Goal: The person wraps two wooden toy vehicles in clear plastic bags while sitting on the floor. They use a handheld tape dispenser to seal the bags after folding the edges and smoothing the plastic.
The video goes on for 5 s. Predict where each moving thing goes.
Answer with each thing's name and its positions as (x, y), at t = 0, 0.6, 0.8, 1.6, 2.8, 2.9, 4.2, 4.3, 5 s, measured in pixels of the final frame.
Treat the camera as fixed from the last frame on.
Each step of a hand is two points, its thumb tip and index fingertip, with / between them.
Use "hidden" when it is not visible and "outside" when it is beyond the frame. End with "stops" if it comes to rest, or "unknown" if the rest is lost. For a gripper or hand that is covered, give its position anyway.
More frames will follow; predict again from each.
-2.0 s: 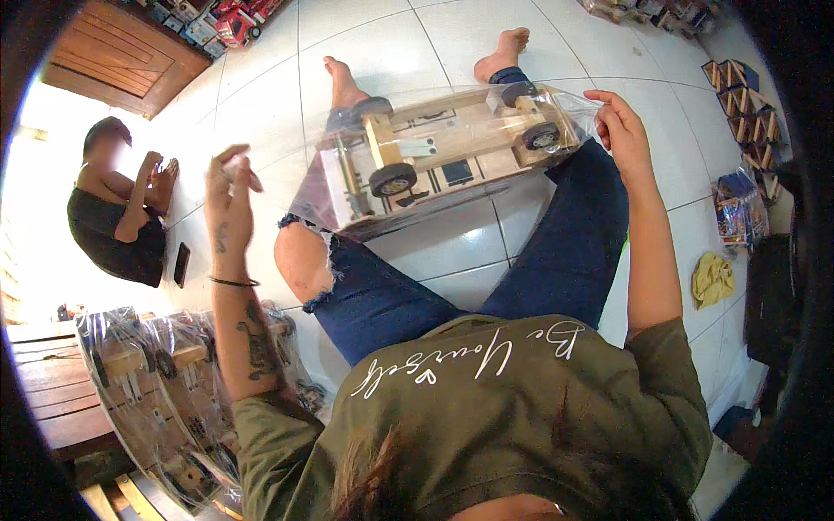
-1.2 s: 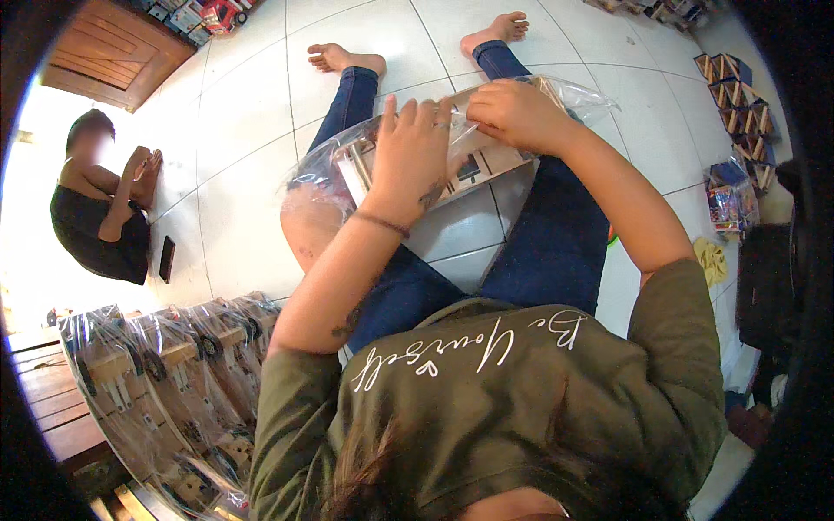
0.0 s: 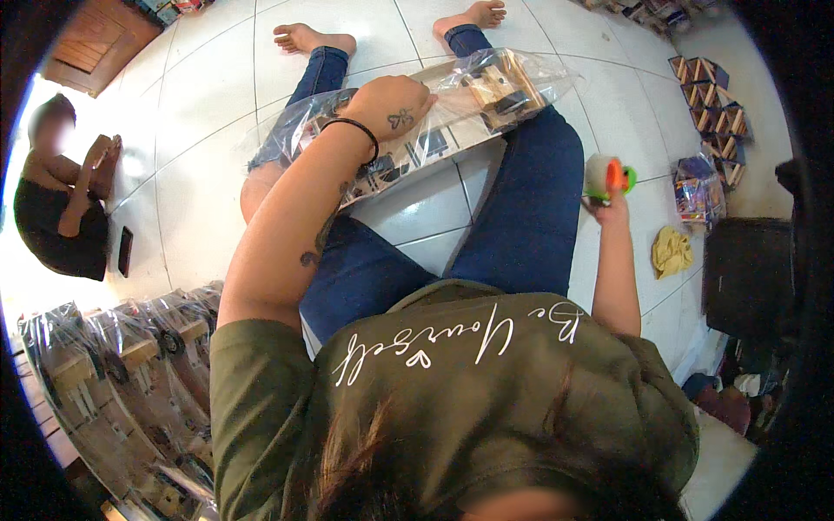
wooden toy truck in clear plastic bag: (430, 125) (425, 129) (421, 129) (420, 124) (383, 113) (388, 111) (474, 144) (470, 147) (476, 160)
green and orange tape dispenser: (609, 180) (436, 47) (429, 36) (496, 228) (577, 176) stops
left hand: (432, 101)/(411, 109) (438, 101)/(419, 111) (440, 100)/(423, 109) (438, 90)/(420, 97) (370, 7)/(379, 32) (356, 7)/(375, 35) (476, 126)/(469, 25) (484, 269)/(523, 188) (484, 285)/(523, 164)
right hand: (614, 172)/(602, 175) (441, 29)/(440, 23) (418, 17)/(425, 20) (513, 237)/(515, 201) (432, 103)/(448, 52) (452, 80)/(455, 37) (452, 45)/(443, 54) (453, 32)/(429, 34) (498, 229)/(482, 183)

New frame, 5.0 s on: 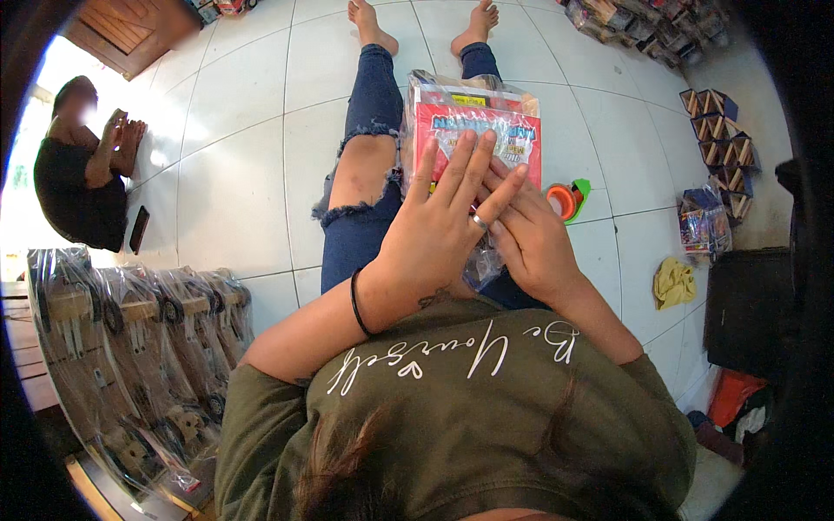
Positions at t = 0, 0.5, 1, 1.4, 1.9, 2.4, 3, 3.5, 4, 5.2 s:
wooden toy truck in clear plastic bag: (474, 163) (472, 154) (468, 163) (463, 156) (467, 152) (460, 147) (461, 145) (446, 83) (467, 94) (469, 129)
green and orange tape dispenser: (566, 201) (573, 194) (421, 99) (425, 107) (603, 167) (549, 151) (549, 208) (564, 199) stops
left hand: (477, 284)/(514, 166) (487, 273)/(499, 166) (485, 262)/(499, 159) (484, 258)/(493, 155) (462, 258)/(480, 165) (462, 250)/(473, 174) (395, 172)/(389, 111) (494, 34)/(460, 26) (440, 120)/(410, 66) (472, 225)/(469, 98)
right hand: (491, 227)/(478, 183) (567, 197)/(570, 201) (468, 107)/(414, 77) (481, 100)/(432, 90) (643, 198)/(614, 169) (575, 172)/(545, 154) (559, 212)/(571, 202) (524, 184)/(545, 152) (545, 56)/(492, 49) (539, 145)/(553, 85)

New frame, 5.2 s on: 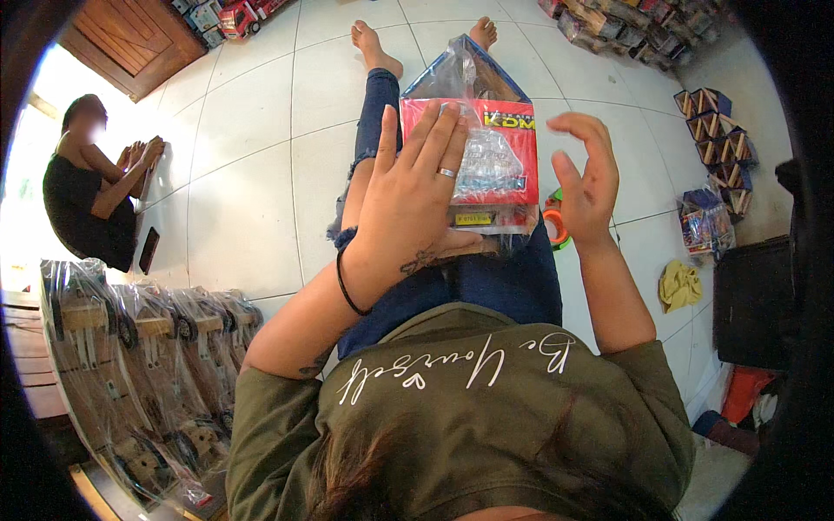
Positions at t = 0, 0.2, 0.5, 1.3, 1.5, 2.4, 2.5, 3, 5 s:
wooden toy truck in clear plastic bag: (469, 150) (470, 152) (470, 156) (463, 153) (466, 155) (464, 149) (462, 150) (463, 160) (427, 155)
green and orange tape dispenser: (556, 221) (556, 221) (556, 221) (556, 221) (566, 200) (606, 64) (539, 49) (395, 115) (572, 217)
left hand: (475, 241)/(467, 120) (482, 240)/(466, 125) (478, 245)/(474, 126) (482, 241)/(464, 120) (483, 228)/(488, 111) (473, 222)/(480, 148) (475, 217)/(480, 151) (481, 212)/(486, 150) (388, 109)/(415, 130)
right hand: (533, 161)/(544, 103) (477, 194)/(495, 122) (510, 207)/(513, 139) (459, 186)/(477, 110) (454, 236)/(472, 153) (620, 98)/(620, 77) (580, 66)/(566, 14) (399, 137)/(358, 124) (498, 93)/(455, 88)

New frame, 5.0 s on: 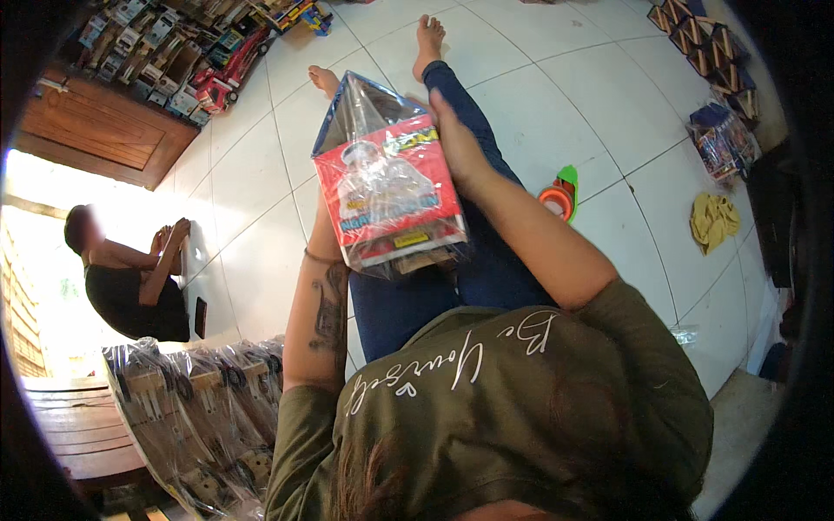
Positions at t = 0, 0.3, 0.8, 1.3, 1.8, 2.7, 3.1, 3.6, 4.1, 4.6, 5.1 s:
wooden toy truck in clear plastic bag: (388, 180) (434, 195) (348, 195) (349, 205) (334, 225) (319, 227) (323, 222) (321, 225) (321, 225) (325, 221) (329, 221)
left hand: (334, 154)/(373, 159) (349, 158)/(347, 145) (460, 218)/(465, 178) (326, 229)/(272, 215) (299, 234)/(289, 220) (276, 199)/(287, 196) (280, 188)/(281, 186) (281, 181)/(291, 182) (284, 186)/(287, 181) (289, 197)/(287, 197) (282, 178)/(301, 178)
right hand: (430, 96)/(397, 106) (454, 119)/(420, 142) (332, 125)/(343, 134) (316, 182)/(304, 168) (325, 188)/(322, 179) (300, 178)/(265, 177) (292, 179)/(283, 168) (291, 186)/(285, 175) (291, 185)/(293, 176) (301, 186)/(300, 177) (299, 180)/(290, 170)

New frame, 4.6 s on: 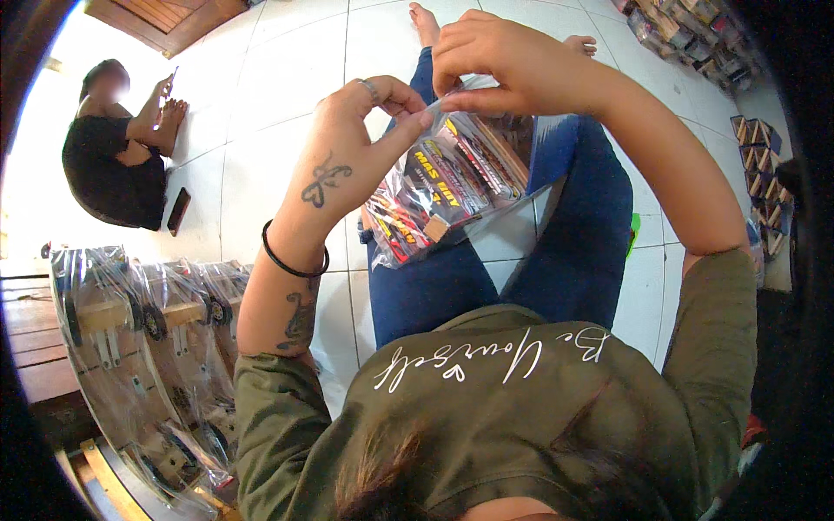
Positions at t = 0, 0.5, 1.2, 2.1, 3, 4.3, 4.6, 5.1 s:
left hand: (425, 120)/(412, 117) (421, 91)/(437, 102) (430, 134)/(421, 129) (435, 120)/(429, 109) (428, 157)/(411, 142) (416, 186)/(407, 181) (433, 182)/(418, 151) (445, 146)/(446, 149)
right hand: (455, 116)/(454, 104) (453, 107)/(449, 88) (466, 122)/(464, 110) (464, 131)/(457, 117) (472, 144)/(469, 131) (477, 150)/(471, 139) (479, 158)/(471, 149) (482, 157)/(466, 135)

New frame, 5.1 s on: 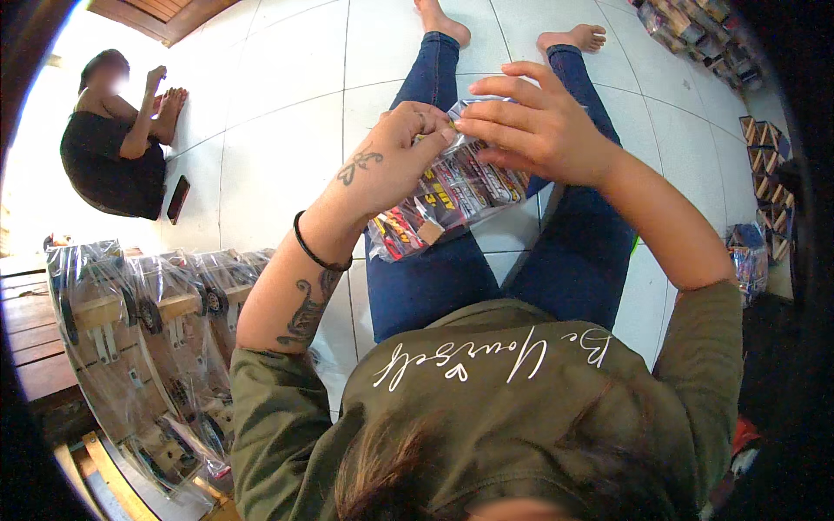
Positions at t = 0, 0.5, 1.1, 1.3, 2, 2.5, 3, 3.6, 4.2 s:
wooden toy truck in clear plastic bag: (456, 177) (463, 181) (460, 178) (469, 177) (470, 184) (463, 187) (465, 184) (475, 173) (475, 171)
green and orange tape dispenser: (635, 242) (635, 242) (635, 242) (635, 242) (635, 242) (635, 242) (635, 242) (635, 242) (629, 219)
left hand: (445, 135)/(446, 137) (455, 163)/(444, 161) (416, 195)/(405, 193) (432, 190)/(422, 170) (452, 166)/(444, 159) (416, 199)/(413, 197) (411, 214)/(408, 210) (461, 252)/(452, 193) (469, 239)/(470, 189)
right hand: (484, 147)/(467, 124) (488, 148)/(482, 134) (483, 157)/(482, 143) (481, 165)/(478, 151) (489, 162)/(477, 148) (484, 150)/(489, 137) (455, 231)/(441, 201) (458, 245)/(453, 201) (627, 221)/(624, 228)

